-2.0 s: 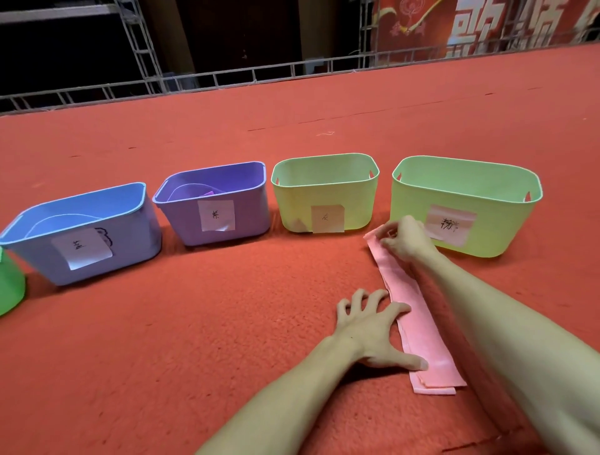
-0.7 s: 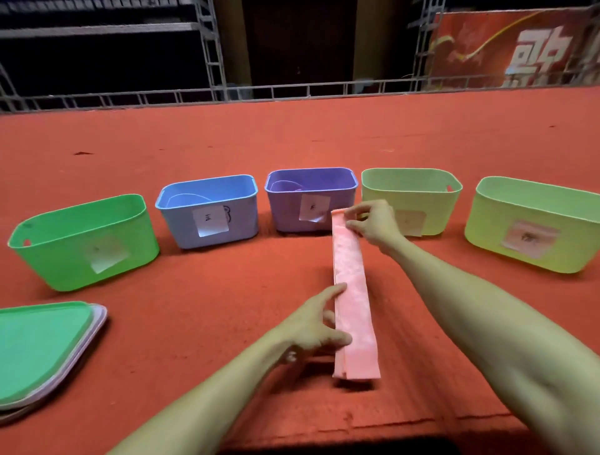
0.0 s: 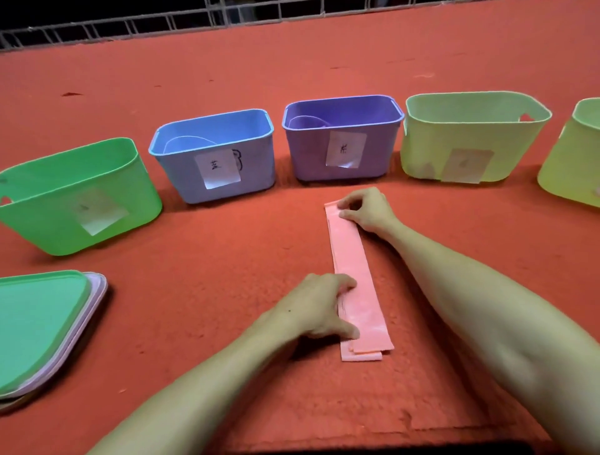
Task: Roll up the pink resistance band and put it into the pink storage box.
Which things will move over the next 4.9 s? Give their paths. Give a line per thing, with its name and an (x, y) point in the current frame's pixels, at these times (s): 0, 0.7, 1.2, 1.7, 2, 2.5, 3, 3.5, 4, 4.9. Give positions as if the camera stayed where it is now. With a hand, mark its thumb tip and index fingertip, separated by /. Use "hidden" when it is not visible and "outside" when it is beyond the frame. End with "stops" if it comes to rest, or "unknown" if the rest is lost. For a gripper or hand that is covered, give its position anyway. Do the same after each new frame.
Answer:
pink resistance band: (355, 275) (355, 275) (354, 273) (355, 276) (352, 274) (350, 275) (350, 276) (349, 276) (350, 276) (347, 285)
left hand: (360, 330)/(357, 276) (363, 349)/(365, 334) (358, 340)/(365, 333) (356, 339)/(365, 336) (342, 334)/(353, 333) (336, 338)/(344, 338) (338, 345)/(344, 347) (361, 327)/(352, 321) (360, 345)/(353, 262) (339, 219)/(336, 218)

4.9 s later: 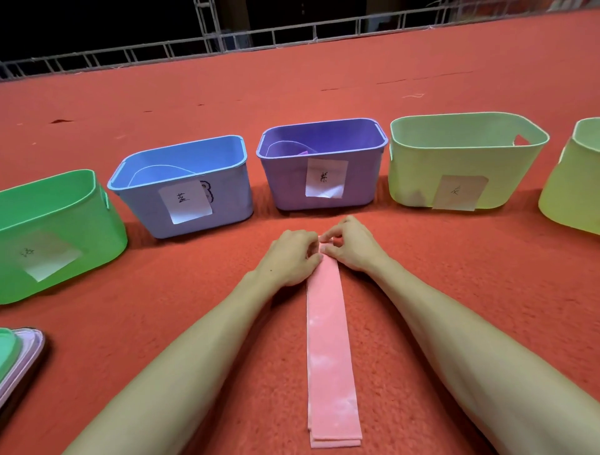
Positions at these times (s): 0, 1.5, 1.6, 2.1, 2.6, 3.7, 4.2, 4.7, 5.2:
left hand: (319, 256)/(314, 256) (312, 240)/(315, 236) (311, 240)/(313, 235) (313, 235)/(313, 239) (316, 241)/(315, 240) (317, 244)/(315, 242) (318, 245)/(317, 245) (315, 247)/(317, 246) (320, 249)/(316, 251)

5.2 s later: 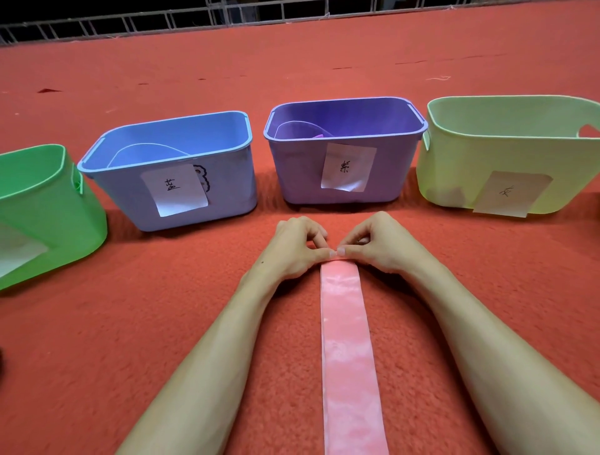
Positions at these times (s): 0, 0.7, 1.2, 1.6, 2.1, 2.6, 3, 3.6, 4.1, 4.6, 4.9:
pink resistance band: (348, 351) (348, 358) (349, 361) (349, 364) (350, 367) (350, 371) (350, 387) (349, 385) (348, 385) (349, 392) (348, 394)
left hand: (337, 254)/(333, 258) (336, 264)/(334, 263) (334, 272)/(330, 265) (329, 269)/(333, 264) (333, 284)/(332, 275) (333, 286)/(331, 278) (333, 298)/(330, 286) (340, 301)/(327, 298) (328, 304)/(332, 280) (340, 313)/(333, 309) (344, 324)/(333, 322)
right hand: (335, 251)/(336, 251) (334, 266)/(336, 261) (336, 273)/(339, 266) (336, 279)/(338, 268) (334, 278)/(338, 274) (338, 291)/(341, 279) (337, 293)/(342, 285) (332, 302)/(344, 302) (329, 310)/(342, 307) (332, 318)/(350, 321) (335, 323)/(343, 306)

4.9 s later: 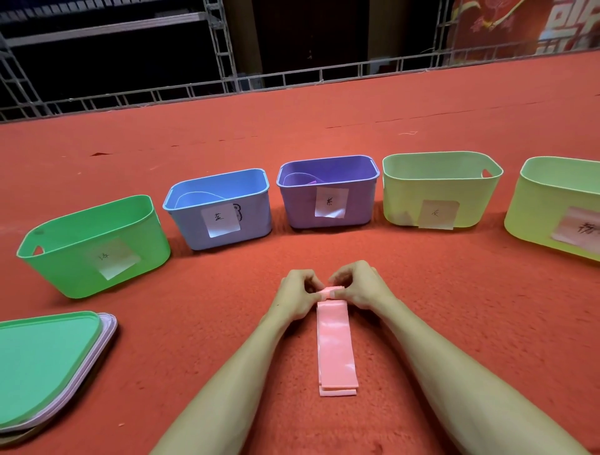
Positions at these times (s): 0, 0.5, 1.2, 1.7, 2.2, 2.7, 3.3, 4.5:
pink resistance band: (335, 338) (335, 339) (336, 342) (336, 344) (337, 346) (337, 349) (338, 353) (342, 363)
left hand: (331, 295)/(323, 293) (328, 297)/(326, 290) (328, 303)/(328, 298) (332, 310)/(329, 306) (331, 314)/(329, 311) (333, 316)/(332, 311) (328, 323)/(328, 323) (339, 341)/(332, 333)
right hand: (325, 294)/(330, 285) (329, 302)/(333, 298) (326, 304)/(331, 298) (337, 303)/(334, 302) (329, 313)/(333, 305) (331, 318)/(334, 313) (341, 331)/(337, 321) (330, 344)/(334, 331)

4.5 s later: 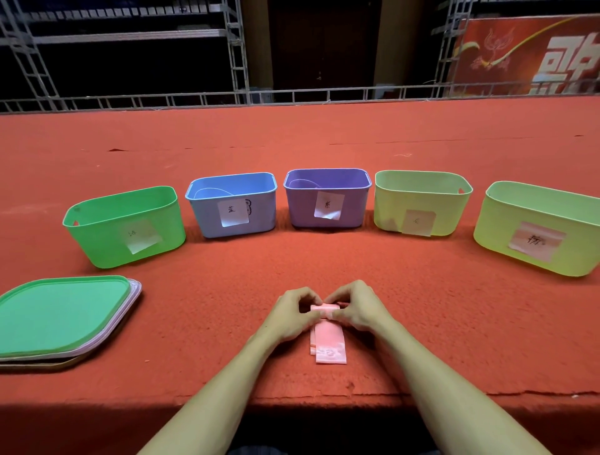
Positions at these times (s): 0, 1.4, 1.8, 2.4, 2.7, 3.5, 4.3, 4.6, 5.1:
pink resistance band: (328, 330) (331, 339) (332, 342) (334, 342) (332, 326) (335, 333) (336, 339) stops
left hand: (327, 312)/(322, 306) (328, 331)/(324, 325) (320, 337)/(324, 326) (331, 342)/(324, 333) (325, 333)/(325, 313) (331, 345)/(330, 330) (329, 352)/(330, 334) stops
right hand: (319, 313)/(324, 306) (324, 330)/(328, 320) (332, 346)/(327, 330) (328, 345)/(333, 334) (334, 332)/(330, 319) (332, 346)/(331, 330) (341, 352)/(335, 334) stops

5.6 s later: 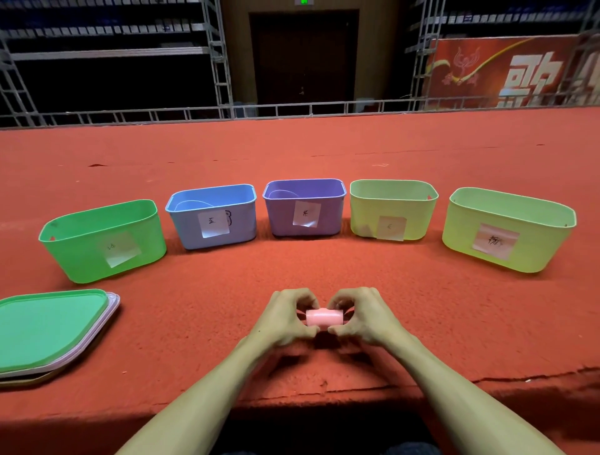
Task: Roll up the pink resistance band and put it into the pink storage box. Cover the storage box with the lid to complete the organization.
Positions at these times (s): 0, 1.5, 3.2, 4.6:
pink resistance band: (324, 317) (495, 192) hidden hidden
left hand: (313, 332)/(317, 314) (484, 202)/(487, 188) (311, 286)/(310, 277) (4, 331)/outside
right hand: (333, 332)/(328, 315) (497, 203)/(499, 189) (365, 283)/(367, 272) (78, 322)/(101, 299)

